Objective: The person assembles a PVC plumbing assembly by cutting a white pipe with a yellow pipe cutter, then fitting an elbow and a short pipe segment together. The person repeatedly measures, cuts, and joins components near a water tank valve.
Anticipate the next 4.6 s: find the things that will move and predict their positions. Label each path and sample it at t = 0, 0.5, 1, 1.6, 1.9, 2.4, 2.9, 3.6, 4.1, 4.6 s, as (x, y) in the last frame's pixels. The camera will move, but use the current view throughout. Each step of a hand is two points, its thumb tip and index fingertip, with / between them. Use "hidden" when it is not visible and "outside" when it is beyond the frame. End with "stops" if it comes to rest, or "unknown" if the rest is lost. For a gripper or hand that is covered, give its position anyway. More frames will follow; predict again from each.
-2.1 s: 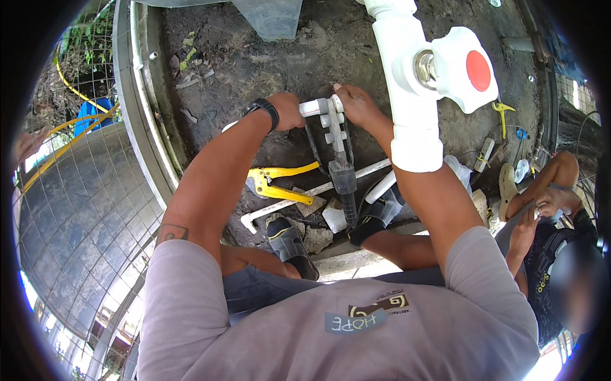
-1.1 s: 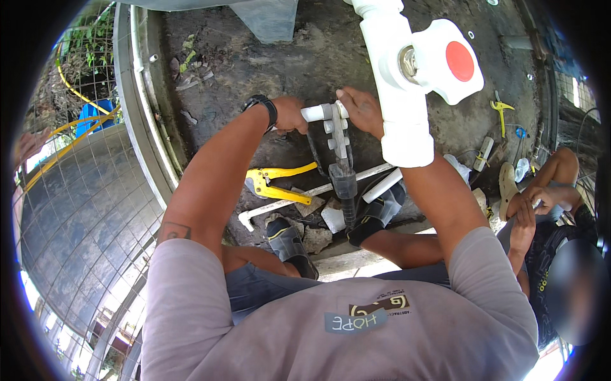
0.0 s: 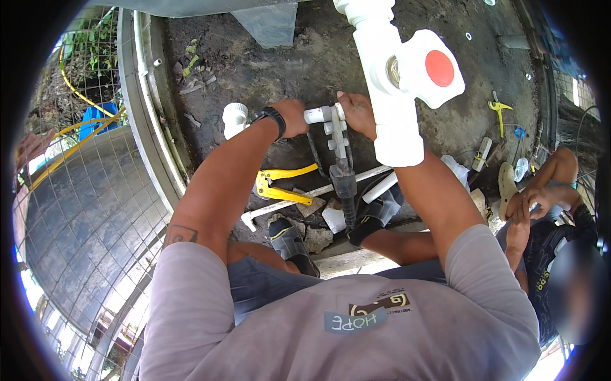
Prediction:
white pipe with elbow: (275, 121) (267, 121) (269, 121) (266, 123) (264, 123) (266, 122) (262, 126) stops
left hand: (302, 128)/(299, 119) (298, 130)/(295, 121) (300, 122)/(298, 115) (297, 121)/(295, 114) (292, 122)/(293, 115) (298, 126)/(294, 118) (296, 122)/(295, 114) (294, 127)/(289, 117) (284, 131)/(283, 120) (279, 125)/(285, 114)
right hand: (339, 92)/(345, 106) (340, 89)/(332, 101) (333, 99)/(342, 102) (336, 88)/(335, 99) (326, 90)/(339, 111) (333, 107)/(331, 104) (337, 97)/(337, 111) (336, 105)/(333, 102) (333, 102)/(332, 105) (331, 102)/(342, 113)

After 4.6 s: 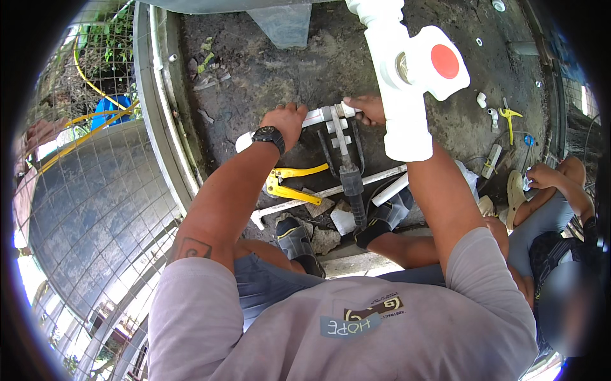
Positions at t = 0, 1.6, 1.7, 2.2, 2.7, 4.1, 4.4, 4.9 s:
white pipe with elbow: (279, 127) (202, 175) (205, 176) (214, 173) (220, 174) (229, 183) (231, 189) (232, 214)
short white pipe fitting: (349, 110) (284, 169) (287, 173) (303, 162) (303, 167) (313, 170) (320, 175) (324, 212)
left hand: (291, 125)/(298, 115) (254, 176)/(235, 163) (255, 177)/(238, 165) (268, 177)/(249, 161) (272, 178)/(254, 162) (288, 190)/(266, 174) (289, 197)/(270, 180) (292, 225)/(284, 207)
right hand: (343, 104)/(354, 115) (289, 191)/(271, 147) (293, 193)/(274, 151) (306, 180)/(293, 140) (307, 185)/(292, 147) (311, 191)/(306, 148) (316, 194)/(313, 154) (317, 232)/(322, 190)

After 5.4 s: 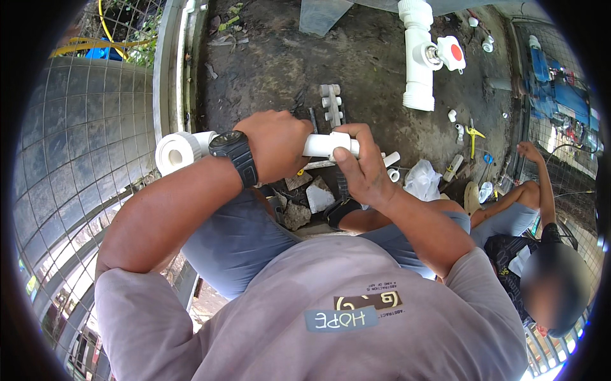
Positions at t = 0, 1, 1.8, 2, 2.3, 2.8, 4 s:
white pipe with elbow: (243, 145) (233, 132) (238, 122) (240, 102) (252, 57) (274, 43) (273, 55)
short white pipe fitting: (343, 146) (320, 141) (322, 134) (318, 130) (330, 116) (335, 102) (326, 123)
left hand: (297, 159)/(296, 144) (280, 150)/(280, 136) (280, 134)/(282, 124) (274, 117)/(281, 109) (258, 57)/(273, 31) (256, 24)/(257, 43) (302, 40)/(287, 41)
right hand: (336, 150)/(340, 133) (314, 151)/(316, 133) (313, 144)/(314, 120) (306, 137)/(306, 123) (315, 130)/(314, 99) (320, 107)/(320, 90) (311, 136)/(322, 112)

